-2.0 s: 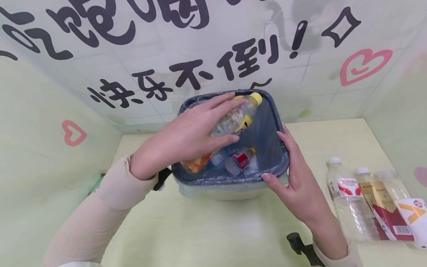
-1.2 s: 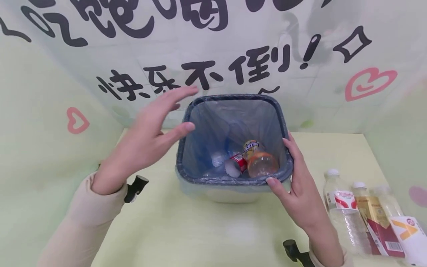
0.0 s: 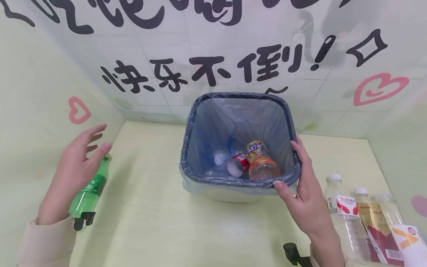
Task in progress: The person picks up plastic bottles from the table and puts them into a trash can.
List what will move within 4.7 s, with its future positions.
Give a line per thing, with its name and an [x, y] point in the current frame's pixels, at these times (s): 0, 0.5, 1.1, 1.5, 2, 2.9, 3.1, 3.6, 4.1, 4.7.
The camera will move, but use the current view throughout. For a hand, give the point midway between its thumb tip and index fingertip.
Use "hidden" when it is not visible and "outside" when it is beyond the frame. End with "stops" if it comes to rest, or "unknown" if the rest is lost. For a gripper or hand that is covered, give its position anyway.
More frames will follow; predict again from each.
green soda bottle: [91, 191] [91, 191] [91, 191] [91, 191] [90, 182] [92, 186] [92, 186] [99, 186] [100, 154] [120, 117]
left hand: [104, 133] [101, 138] [92, 153] [88, 166] [91, 172] [94, 171] [95, 171] [101, 169] [110, 133] [127, 101]

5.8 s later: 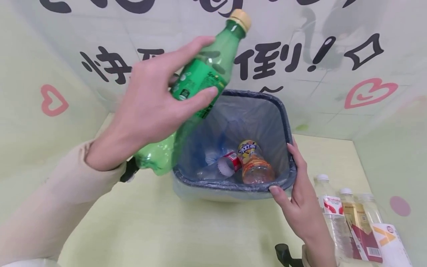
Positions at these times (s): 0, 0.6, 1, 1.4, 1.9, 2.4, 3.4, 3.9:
green soda bottle: [191, 98] [214, 104] [232, 111] [236, 121] [229, 140] stops
left hand: [208, 66] [233, 78] [249, 90] [252, 107] [234, 100] [230, 106] [215, 138] unknown
right hand: [272, 165] [273, 165] [273, 165] [274, 166] [273, 165] [273, 164] [281, 166] [282, 167]

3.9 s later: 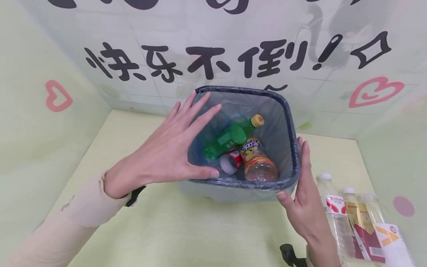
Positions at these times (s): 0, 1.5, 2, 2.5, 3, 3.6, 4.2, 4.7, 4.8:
right hand: [286, 166] [302, 167] [317, 172] [328, 174] [332, 178] [333, 184] [323, 192] [321, 195] [320, 196]

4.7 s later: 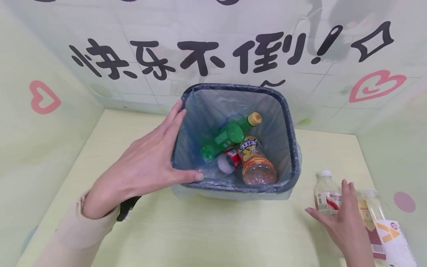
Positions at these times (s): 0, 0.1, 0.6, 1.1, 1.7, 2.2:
clear water bottle with red and white label: [330, 209] [330, 209] [327, 209] [325, 211] [328, 190] [331, 184]
right hand: [321, 194] [320, 194] [317, 202] [313, 202] [322, 185] [331, 178]

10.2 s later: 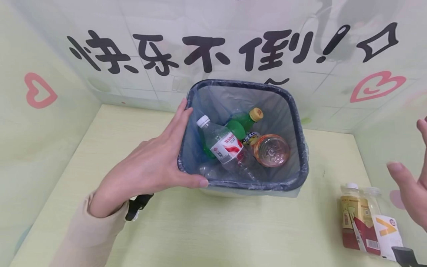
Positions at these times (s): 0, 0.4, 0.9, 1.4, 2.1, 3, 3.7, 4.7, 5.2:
bottle with gold and dark red label: [357, 220] [357, 220] [357, 220] [357, 220] [357, 220] [357, 220] [349, 216] [347, 220] [346, 218]
right hand: [396, 138] [383, 153] [373, 167] [358, 182] [350, 192] [341, 198] [340, 207] [341, 206] [341, 203]

